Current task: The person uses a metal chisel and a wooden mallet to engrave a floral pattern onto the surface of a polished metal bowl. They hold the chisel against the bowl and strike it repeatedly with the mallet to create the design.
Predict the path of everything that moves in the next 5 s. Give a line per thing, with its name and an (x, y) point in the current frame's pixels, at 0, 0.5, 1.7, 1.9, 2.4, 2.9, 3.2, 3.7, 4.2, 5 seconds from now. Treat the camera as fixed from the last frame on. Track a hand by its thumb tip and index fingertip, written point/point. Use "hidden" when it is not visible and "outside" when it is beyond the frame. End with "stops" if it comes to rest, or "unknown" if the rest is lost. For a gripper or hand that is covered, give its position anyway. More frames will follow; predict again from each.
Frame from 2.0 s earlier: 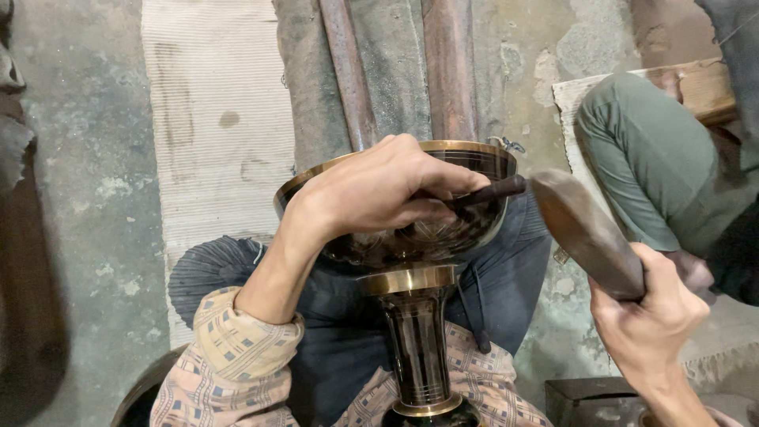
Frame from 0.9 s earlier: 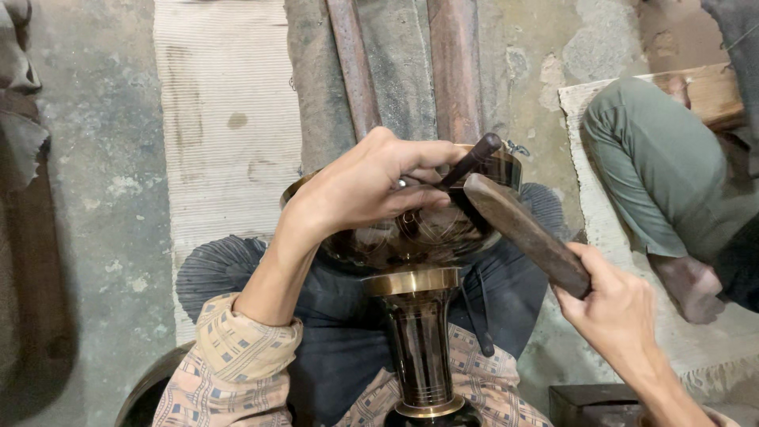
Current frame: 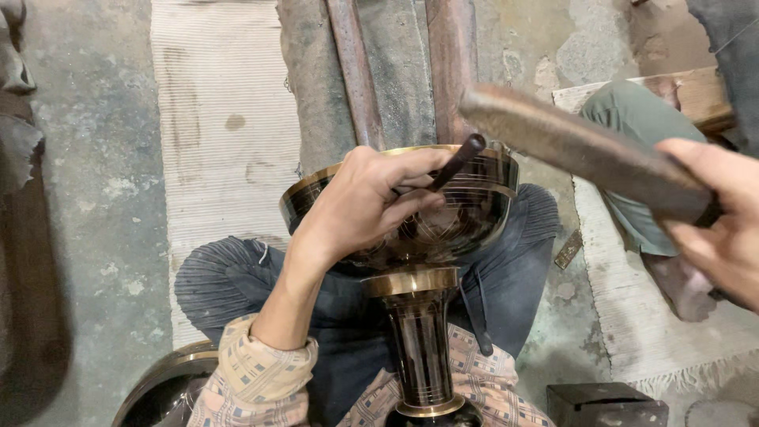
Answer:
dark metal chisel: (445, 174) (402, 180) (376, 178) (386, 167) (434, 164) (463, 192) (447, 180) (459, 195) (415, 179) (403, 179)
flat wooden mallet: (605, 160) (571, 121) (476, 46) (557, 66) (659, 122) (579, 226) (550, 234) (659, 192) (607, 98) (568, 103)
left hand: (445, 195)/(468, 150) (418, 187)/(399, 145) (402, 180)/(381, 171) (410, 179)/(391, 147) (436, 191)/(455, 145) (447, 218)/(469, 180) (443, 208)/(467, 156) (446, 216)/(471, 174) (422, 199)/(416, 151) (417, 195)/(403, 155)
right hand: (654, 203)/(667, 176) (647, 117)/(633, 54) (591, 83)/outside (617, 86)/(588, 14) (644, 219)/(653, 168) (610, 264)/(629, 224) (584, 273)/(585, 229) (623, 238)/(651, 202) (625, 185)/(615, 120) (640, 168)/(639, 107)

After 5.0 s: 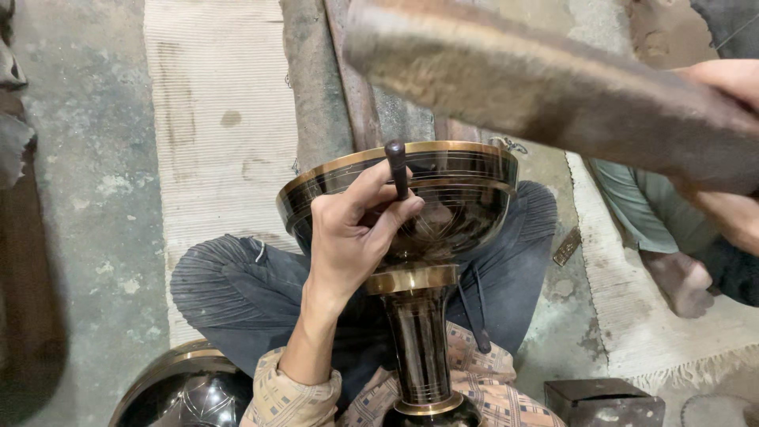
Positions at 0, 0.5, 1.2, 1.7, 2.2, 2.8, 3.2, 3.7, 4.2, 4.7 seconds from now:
dark metal chisel: (401, 183) (423, 188) (407, 181) (413, 188) (439, 187) (472, 227) (461, 220) (468, 240) (402, 195) (400, 197)
flat wooden mallet: (569, 101) (610, 109) (559, 163) (579, 78) (638, 135) (609, 270) (579, 247) (622, 282) (544, 225) (579, 150)
left hand: (415, 199)/(400, 158) (423, 208)/(422, 161) (422, 196)/(406, 149) (424, 202)/(412, 161) (441, 210)/(447, 162) (445, 237)/(486, 217) (451, 234)/(476, 204) (444, 249)/(480, 227) (418, 205)/(394, 158) (418, 205)/(396, 172)
right hand: (645, 167)/(643, 105) (631, 177)/(626, 123) (644, 200)/(612, 144) (636, 149)/(629, 84) (640, 204)/(641, 166) (590, 282)/(625, 274) (593, 279)/(621, 251) (586, 296)/(624, 278) (585, 266)/(581, 216) (644, 194)/(640, 119)

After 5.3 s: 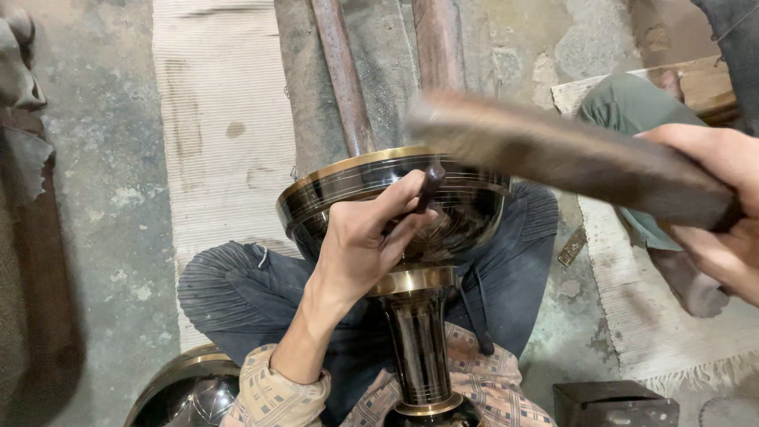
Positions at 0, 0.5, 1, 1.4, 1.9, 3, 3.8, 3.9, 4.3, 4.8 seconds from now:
dark metal chisel: (425, 199) (449, 205) (465, 231) (457, 208) (461, 213) hidden hidden (377, 211) (396, 191) (410, 197)
flat wooden mallet: (587, 163) (631, 213) (673, 260) (543, 252) (654, 221) (485, 186) (487, 161) (513, 162) (548, 100) (638, 96)
left hand: (431, 216)/(425, 174) (447, 225)/(460, 179) (449, 243)/(484, 213) (448, 230)/(477, 188) (449, 232)/(475, 192) (393, 218)/(376, 205) (400, 214)/(368, 198) (400, 210)/(371, 193) (414, 201)/(392, 162) (417, 207)/(406, 168)
right hand: (652, 209)/(645, 145) (631, 253)/(646, 206) (604, 285)/(633, 265) (578, 293)/(585, 252) (610, 265)/(643, 221) (588, 182)/(534, 114) (599, 171)/(560, 91) (611, 173)/(568, 97) (621, 168)/(607, 100) (648, 194)/(635, 132)

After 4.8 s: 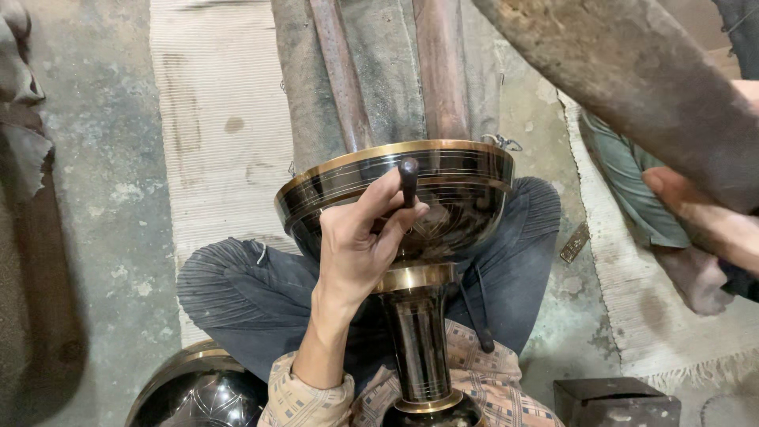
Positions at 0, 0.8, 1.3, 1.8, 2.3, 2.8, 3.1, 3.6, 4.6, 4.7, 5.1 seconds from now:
dark metal chisel: (409, 196) (424, 202) (421, 205) hidden hidden hidden hidden (370, 253) hidden hidden hidden
flat wooden mallet: (646, 89) (615, 164) (589, 168) (514, 192) (409, 274) (475, 251) (479, 250) (446, 280) (476, 263) (428, 280) (472, 258)
left hand: (416, 206)/(405, 166) (428, 221)/(427, 172) (429, 221)/(424, 187) (406, 225)/(387, 207) (408, 274)/(392, 260) (408, 260)/(382, 237) (409, 256)/(388, 233) (408, 269)/(385, 231) (412, 267)/(384, 239) (416, 269)/(387, 241) (384, 269)/(390, 238)
right hand: (656, 191)/(643, 127) (636, 219)/(641, 156) (645, 222)/(635, 156) (626, 213)/(592, 131) (581, 232)/(545, 152) (581, 240)/(502, 185) (576, 247)/(500, 173) (583, 250)/(516, 195) (581, 256)/(507, 197) (571, 244)/(500, 191) (579, 254)/(499, 184)

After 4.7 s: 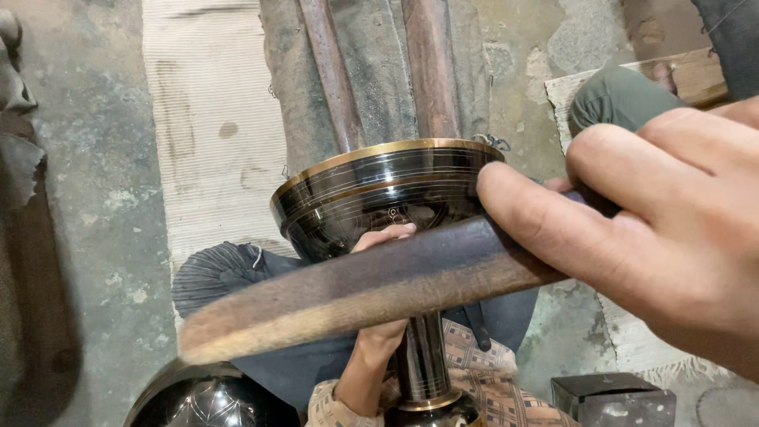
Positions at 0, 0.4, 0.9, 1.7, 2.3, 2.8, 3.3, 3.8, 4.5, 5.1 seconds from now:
dark metal chisel: hidden hidden hidden (405, 180) (392, 175) (351, 196) (321, 230) (384, 174) (424, 165) (382, 180)
flat wooden mallet: (427, 270) (470, 248) (495, 215) (571, 208) (541, 244) (542, 249) (537, 260) (524, 262) (531, 261) (524, 262)
left hand: (415, 263)/(386, 236) (384, 264)/(389, 233) (407, 256)/(393, 246) (417, 200)/(416, 163) (409, 193)/(397, 149) (372, 214)/(358, 175) (348, 243)/(331, 210) (408, 195)/(396, 158) (432, 187)/(430, 135) (400, 203)/(391, 160)
right hand: (569, 231)/(496, 179) (577, 241)/(496, 172) (615, 211)/(548, 159) (532, 256)/(545, 231) (511, 274)/(522, 258) (508, 278)/(520, 269) (508, 282)/(520, 275) (499, 290)/(510, 275) (504, 286)/(513, 266) (495, 287)/(506, 276)

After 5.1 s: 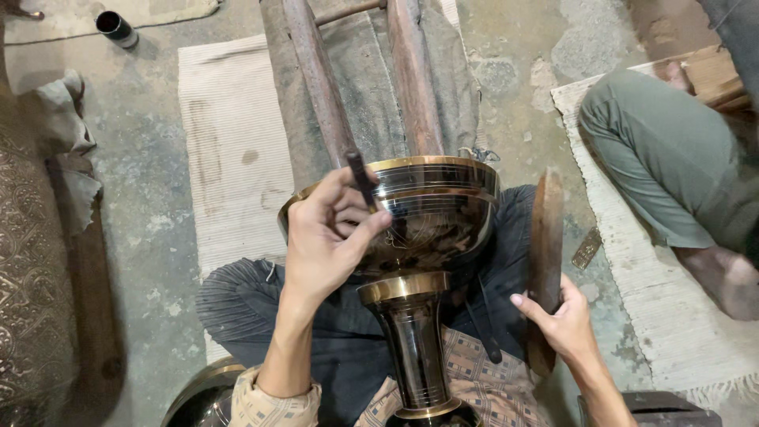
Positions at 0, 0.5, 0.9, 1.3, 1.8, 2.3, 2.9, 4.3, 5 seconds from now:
dark metal chisel: (368, 193) (431, 173) (437, 176) (444, 179) (428, 168) (415, 171) (409, 176) (408, 189) (405, 200)
flat wooden mallet: (544, 270) (529, 233) (574, 206) (584, 159) (605, 112) (672, 91) (542, 90) (594, 75) (515, 151)
left hand: (386, 213)/(375, 175) (434, 195)/(447, 145) (437, 196)/(454, 150) (443, 200)/(463, 157) (431, 190)/(438, 145) (420, 194)/(419, 145) (414, 194)/(413, 151) (411, 206)/(403, 166) (413, 214)/(397, 180)
right hand: (514, 297)/(527, 286) (535, 272)/(549, 242) (564, 247)/(580, 214) (578, 206)/(594, 153) (592, 178)/(590, 133) (612, 149)/(619, 137) (586, 147)/(567, 93) (584, 143)/(565, 74) (599, 164)/(562, 107)

